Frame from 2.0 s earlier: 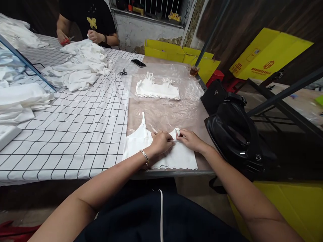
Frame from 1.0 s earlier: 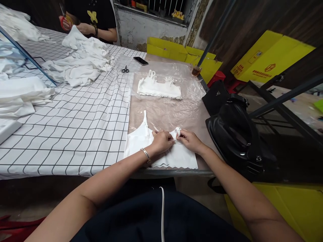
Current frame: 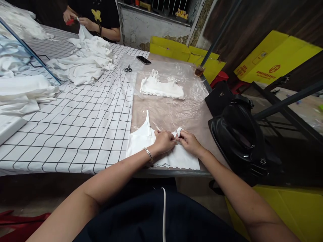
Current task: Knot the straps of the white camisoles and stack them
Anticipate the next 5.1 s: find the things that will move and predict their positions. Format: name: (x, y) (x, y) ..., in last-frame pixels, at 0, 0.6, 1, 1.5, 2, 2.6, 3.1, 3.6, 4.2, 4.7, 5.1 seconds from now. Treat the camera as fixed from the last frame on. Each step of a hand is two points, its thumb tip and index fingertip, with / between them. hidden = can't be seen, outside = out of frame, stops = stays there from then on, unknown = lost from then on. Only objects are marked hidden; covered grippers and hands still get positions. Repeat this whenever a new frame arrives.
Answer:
white camisole: (163, 156) (164, 147) (165, 151) (165, 150) (176, 85) (164, 84) stops
white camisole: hidden hidden hidden hidden hidden hidden hidden (95, 88) (104, 108) (136, 107) (157, 125)
white camisole: hidden hidden hidden hidden hidden hidden hidden (80, 88) (85, 118) stops
left hand: (175, 141)/(173, 144) (172, 157)/(173, 154) (134, 151)/(127, 151) (135, 150)/(127, 146) (141, 66)/(145, 60) (146, 88)/(145, 85) (98, 74)/(93, 70) (100, 106)/(97, 107) (103, 119)/(97, 123) (110, 120)/(111, 114) (120, 127)/(118, 126)
right hand: (177, 139)/(178, 140) (178, 116)/(182, 112) (187, 137)/(197, 137) (189, 155)/(198, 157) unknown

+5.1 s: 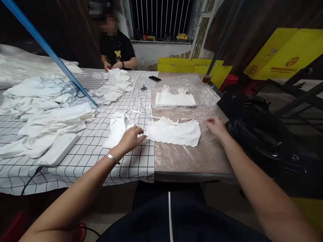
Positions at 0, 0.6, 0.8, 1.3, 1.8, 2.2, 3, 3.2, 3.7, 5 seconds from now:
white camisole: (175, 132) (176, 131) (177, 131) (181, 112) (190, 121) (190, 151) (190, 151) (191, 152) (190, 154) (188, 154)
left hand: (145, 136)/(143, 135) (153, 131)/(155, 132) (155, 129)/(158, 129) (152, 91)/(157, 89) (158, 122)/(165, 127) (167, 163)/(170, 162) (166, 108)/(170, 104) (166, 98)/(169, 93) (184, 117)/(189, 122) (168, 148)/(166, 147)
right hand: (200, 124)/(202, 125) (187, 139)/(189, 133) (181, 138)/(182, 135) (205, 104)/(207, 103) (221, 128)/(220, 129) (209, 139)/(209, 139) (168, 147)/(170, 148) (169, 147)/(170, 148) (180, 130)/(174, 131) (181, 133)/(181, 133)

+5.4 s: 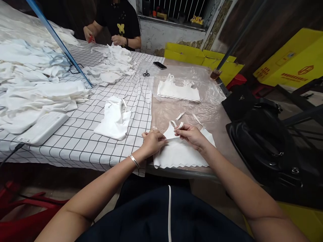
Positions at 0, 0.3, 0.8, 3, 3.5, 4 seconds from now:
white camisole: (184, 151) (186, 151) (186, 151) (178, 147) (186, 150) (187, 151)
left hand: (168, 142)/(165, 142) (168, 142)/(166, 143) (167, 141)/(165, 143) (176, 168)/(188, 166) (211, 131)/(206, 122) (225, 126)/(225, 126)
right hand: (174, 131)/(175, 129) (166, 136)/(168, 136) (165, 137)/(166, 138) (187, 103)/(186, 105) (230, 106)/(230, 102) (229, 140)/(225, 138)

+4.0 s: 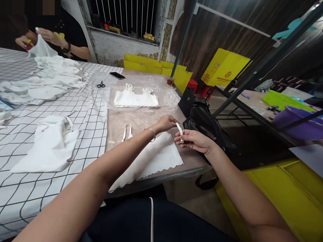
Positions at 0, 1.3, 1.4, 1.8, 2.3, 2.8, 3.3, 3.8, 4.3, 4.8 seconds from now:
white camisole: (149, 158) (148, 157) (147, 156) (146, 152) (142, 156) (140, 157) (148, 157) stops
left hand: (178, 125)/(179, 125) (155, 149)/(153, 145) (160, 151)/(159, 146) (174, 176)/(179, 160) (160, 128)/(176, 138) (169, 129)/(179, 130) (161, 126)/(162, 129) (166, 152)/(167, 144) (165, 149)/(165, 145) (173, 146)/(170, 140)
right hand: (178, 137)/(177, 136) (169, 117)/(174, 117) (167, 120)/(171, 118) (162, 102)/(165, 104) (168, 126)/(164, 124) (170, 154)/(165, 154) (167, 105)/(168, 110) (164, 132)/(164, 130) (176, 124)/(177, 126) (166, 120)/(168, 119)

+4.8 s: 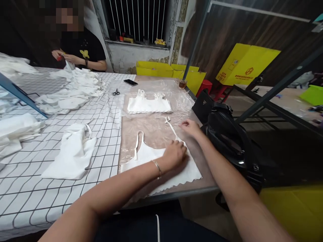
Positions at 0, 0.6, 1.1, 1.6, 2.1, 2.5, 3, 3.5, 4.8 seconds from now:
left hand: (189, 157)/(184, 149) (191, 176)/(192, 162) (175, 135)/(186, 143) (186, 138)/(190, 140) (176, 131)/(179, 132) (175, 130)/(177, 130) (172, 157)/(164, 154) (168, 161)/(166, 160) (159, 165)/(159, 153)
right hand: (180, 126)/(182, 126) (173, 102)/(173, 101) (190, 175)/(181, 167) (187, 144)/(185, 143) (187, 159)/(186, 162) (190, 162)/(186, 164) (186, 152)/(187, 149) (170, 151)/(173, 147) (170, 131)/(175, 127)

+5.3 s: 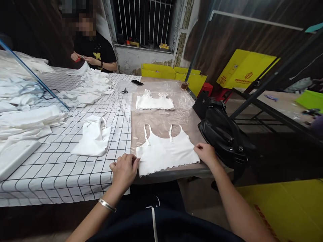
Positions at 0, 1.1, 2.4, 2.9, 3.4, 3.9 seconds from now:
white camisole: (167, 153) (162, 82) (155, 103) stops
white camisole: (93, 138) (93, 138) (89, 136) (138, 148) (155, 152) (152, 151)
left hand: (137, 158)/(136, 160) (136, 74)/(135, 70) (85, 155)/(84, 150) (131, 175)/(134, 166) (152, 178)/(146, 176) (141, 153)/(136, 152)
right hand: (196, 149)/(196, 152) (185, 76)/(190, 77) (104, 152)/(109, 148) (168, 131)/(168, 130) (173, 158)/(169, 154) (171, 157)/(167, 153)

